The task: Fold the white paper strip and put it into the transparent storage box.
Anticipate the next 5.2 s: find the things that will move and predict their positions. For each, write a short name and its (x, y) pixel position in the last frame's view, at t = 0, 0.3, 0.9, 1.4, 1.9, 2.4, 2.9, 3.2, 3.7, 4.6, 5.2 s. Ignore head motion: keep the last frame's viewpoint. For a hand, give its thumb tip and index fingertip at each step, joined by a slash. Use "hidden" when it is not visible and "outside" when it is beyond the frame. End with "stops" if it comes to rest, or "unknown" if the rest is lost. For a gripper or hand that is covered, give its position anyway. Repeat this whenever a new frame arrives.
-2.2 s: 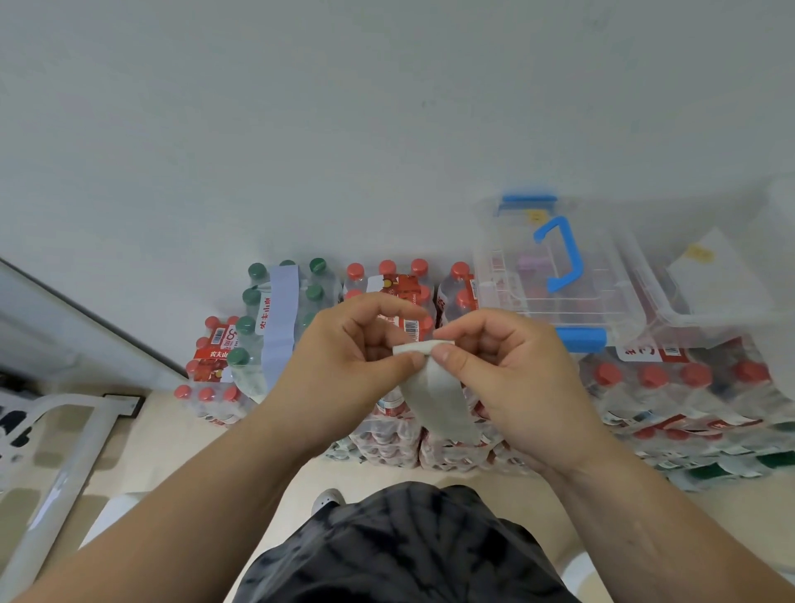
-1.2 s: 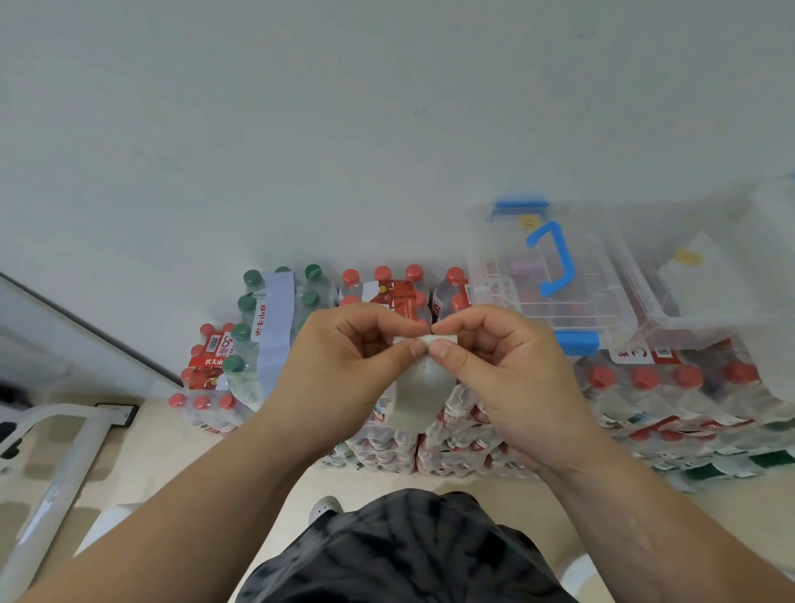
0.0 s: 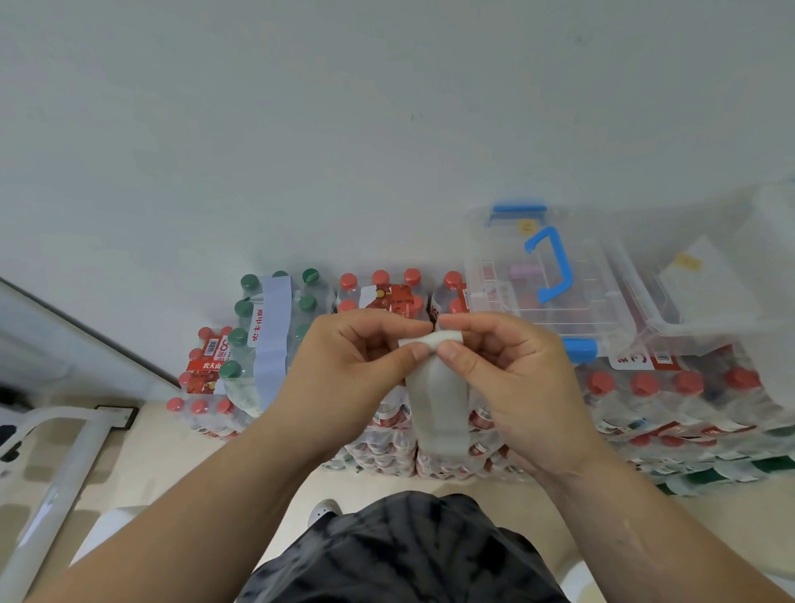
white paper strip: (437, 389) (432, 381) (428, 390) (435, 375) (458, 382) (457, 384) (449, 380) (446, 389) (465, 390) (447, 365) (429, 361)
left hand: (425, 343)/(435, 326) (425, 349)/(434, 331) (422, 350)/(435, 328) (424, 341)/(433, 320) (435, 344)/(444, 325) (435, 350)/(439, 337) (428, 349)/(437, 334) (423, 354)/(425, 335) (434, 365)/(439, 318) (425, 337)/(444, 311) (410, 328)/(438, 308)
right hand: (442, 344)/(438, 316) (451, 336)/(447, 328) (454, 346)/(453, 328) (443, 339)/(464, 301) (454, 331)/(457, 313) (457, 333)/(457, 315) (451, 340)/(463, 302) (442, 352)/(447, 312) (449, 353)/(448, 319) (443, 363)/(461, 346) (438, 354)/(449, 345)

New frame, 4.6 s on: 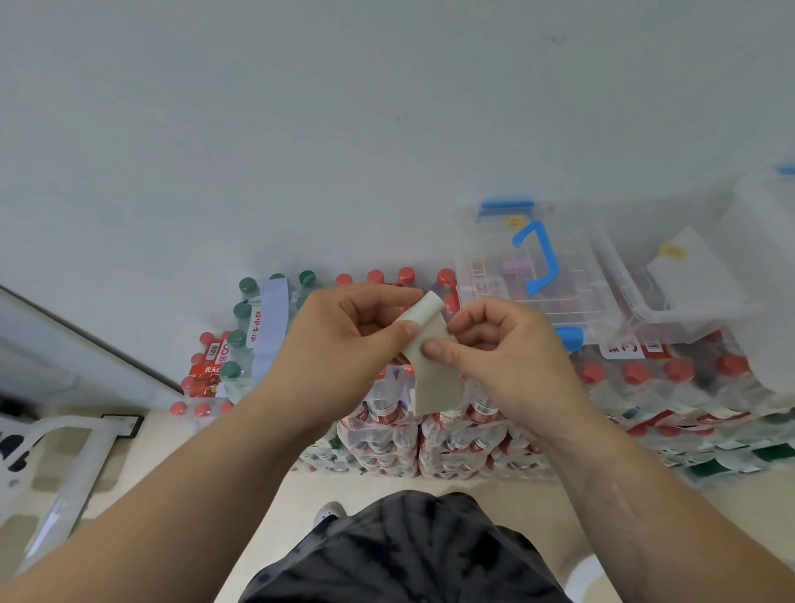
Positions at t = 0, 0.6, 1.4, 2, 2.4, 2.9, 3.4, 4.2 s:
white paper strip: (431, 352) (414, 349) (407, 324) (419, 349) (420, 352) (421, 362) (420, 356) (415, 351)
left hand: (409, 326)/(427, 300) (394, 317)/(418, 296) (379, 302)/(397, 278) (376, 326)/(394, 286) (392, 336)/(408, 298) (394, 338)/(405, 318) (397, 329)/(401, 303) (401, 323)/(403, 299)
right hand: (426, 349)/(445, 334) (422, 342)/(434, 334) (379, 372)/(408, 305) (416, 324)/(427, 347) (420, 327)/(428, 351) (416, 329)/(415, 293) (423, 322)/(426, 304) (443, 301)/(436, 291)

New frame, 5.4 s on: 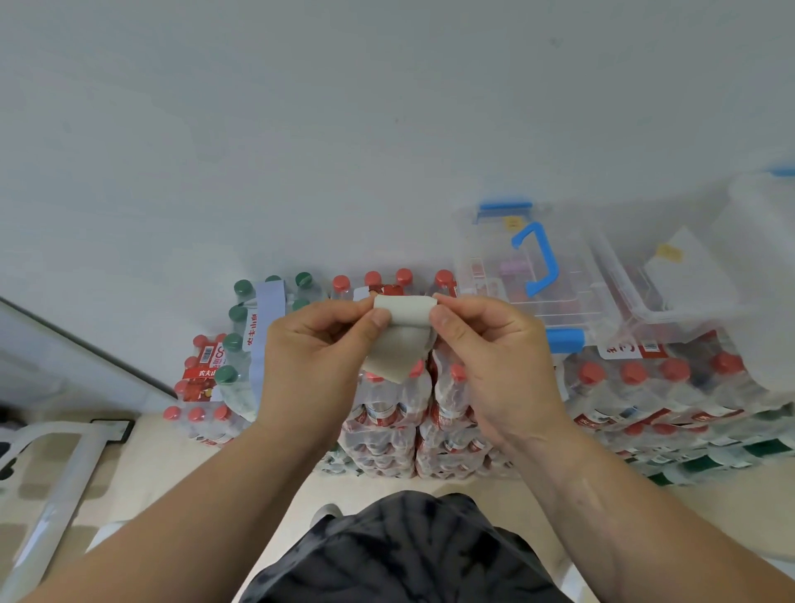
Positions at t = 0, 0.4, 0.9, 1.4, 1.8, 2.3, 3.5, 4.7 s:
white paper strip: (401, 333) (410, 354) (408, 349) (405, 327) (416, 335) (423, 345) (428, 344) (419, 339)
left hand: (382, 310)/(381, 303) (389, 322)/(387, 298) (383, 313)/(386, 296) (377, 304)/(383, 285) (373, 301)/(379, 288) (382, 327)/(382, 312) (407, 328)/(403, 299) (404, 322)/(412, 304)
right hand: (433, 311)/(429, 300) (424, 316)/(430, 298) (411, 332)/(440, 305) (406, 339)/(424, 345) (433, 322)/(452, 340) (426, 329)/(443, 322) (427, 314)/(430, 293) (428, 331)/(429, 301)

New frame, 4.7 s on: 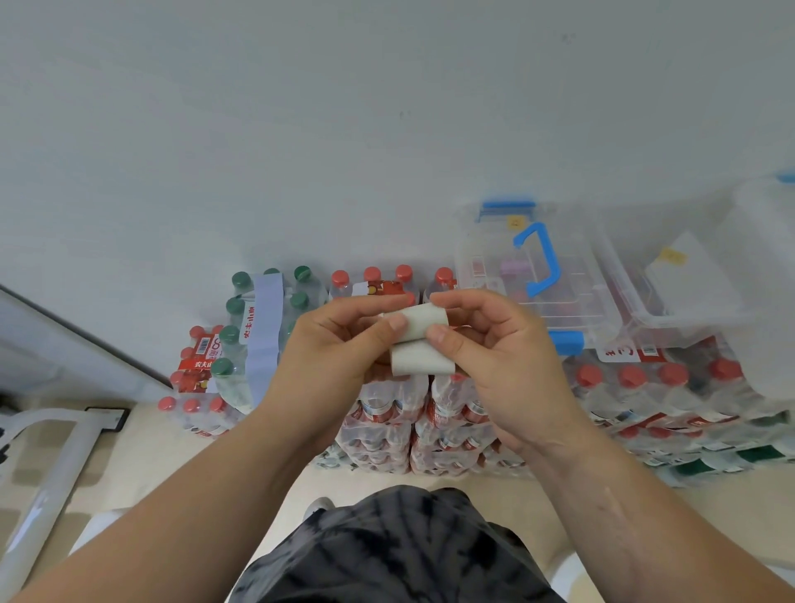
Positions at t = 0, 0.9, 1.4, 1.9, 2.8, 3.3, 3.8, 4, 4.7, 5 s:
white paper strip: (417, 338) (399, 299) (368, 271) (381, 264) (610, 254) (641, 263) (643, 260) (646, 259) (641, 255) (627, 247)
left hand: (403, 321)/(411, 303) (394, 318)/(399, 283) (373, 290)/(386, 262) (383, 276)/(398, 255) (613, 274)/(628, 249) (634, 272)/(641, 263) (648, 272)/(638, 266) (652, 268)/(644, 262) (650, 264)/(643, 259) (642, 255)/(628, 255)
right hand: (427, 331)/(429, 301) (411, 308)/(411, 273) (357, 284)/(381, 253) (380, 271)/(395, 250) (664, 268)/(655, 265) (645, 318)/(649, 313) (640, 324)/(647, 298) (654, 322)/(652, 301) (658, 301)/(655, 302) (660, 305)/(665, 296)

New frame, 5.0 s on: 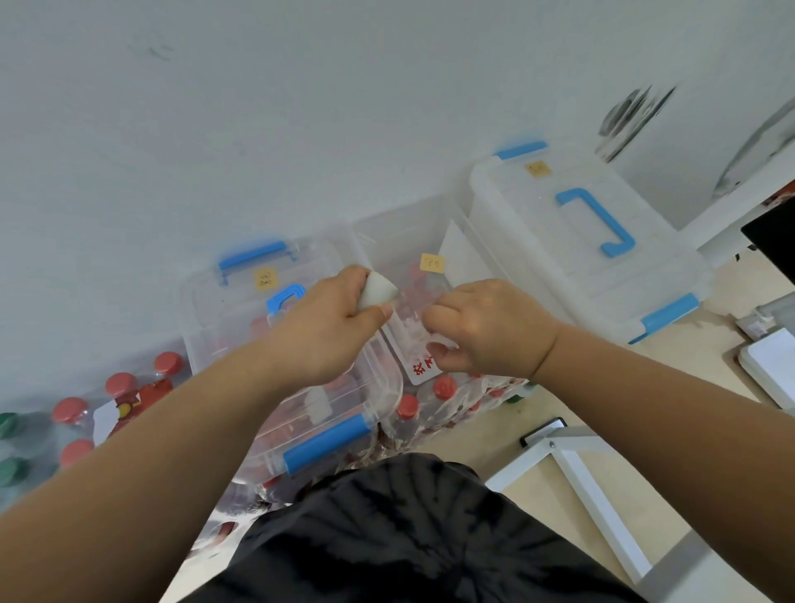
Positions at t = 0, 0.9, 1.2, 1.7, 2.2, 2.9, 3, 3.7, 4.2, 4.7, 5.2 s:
white paper strip: (376, 291) (389, 313) (394, 316) (395, 315) (388, 311) (394, 308) (395, 308) (405, 310) (403, 302) (412, 303) (445, 288)
clear flat box lid with yellow sticker: (432, 270) (443, 266) (445, 266) (446, 266) (450, 270) (448, 264) (449, 263) (449, 252) (439, 230) (440, 200) (580, 182)
left hand: (392, 299)/(382, 297) (400, 321)/(411, 316) (404, 327)/(413, 322) (405, 322)/(419, 322) (400, 317)/(410, 314) (406, 315)/(416, 310) (407, 315)/(417, 311) (413, 320)/(421, 316) (414, 312)/(418, 309) (426, 317)/(414, 315) (456, 302)/(457, 300)
right hand: (432, 337)/(436, 323) (438, 341)/(427, 301) (436, 344)/(435, 305) (449, 338)/(455, 333) (456, 315)/(454, 310) (438, 334)/(439, 311) (435, 333)/(439, 314) (469, 300)/(460, 285) (477, 259)/(467, 251) (491, 236)/(496, 258) (656, 202)/(645, 188)

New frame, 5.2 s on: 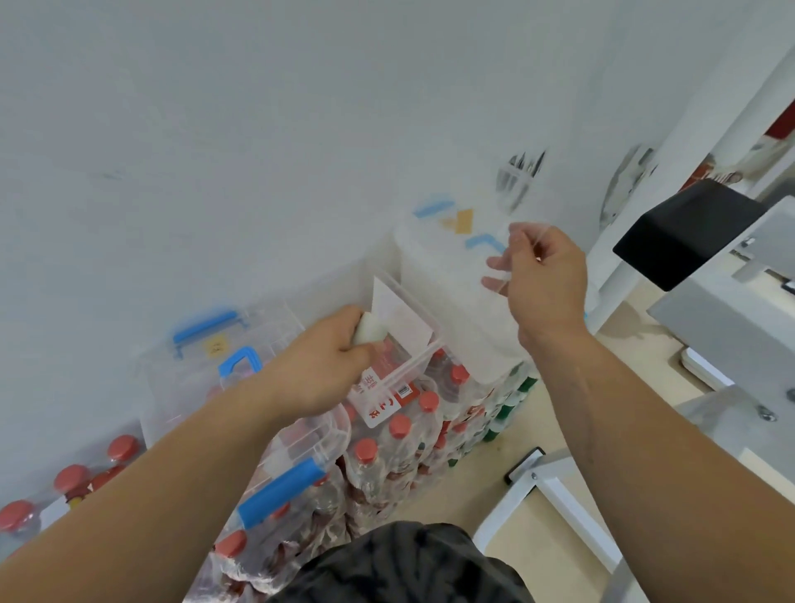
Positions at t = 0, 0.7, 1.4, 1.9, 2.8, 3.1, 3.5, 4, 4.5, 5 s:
white paper strip: (369, 328) (384, 319) (334, 294) (329, 329) (321, 342) (319, 339) (319, 337) (328, 333) (340, 328) (340, 328)
clear flat box lid with yellow sticker: (468, 230) (487, 261) (491, 260) (491, 260) (491, 260) (491, 260) (491, 260) (491, 260) (488, 264) (486, 265)
left hand: (380, 339)/(380, 337) (392, 332)/(400, 319) (347, 306)/(324, 285) (306, 319)/(301, 313) (320, 334)/(300, 313) (321, 333)/(301, 312) (321, 332)/(300, 311) (371, 292)/(364, 278) (492, 317)/(470, 282) (489, 322)/(473, 285)
right hand: (520, 238)/(511, 230) (519, 262)/(534, 255) (331, 299)/(341, 309) (320, 319)/(332, 328) (325, 344)/(334, 351) (323, 342)/(334, 346) (329, 337)/(338, 343) (396, 247)/(394, 253) (506, 279)/(538, 264) (509, 265)/(540, 252)

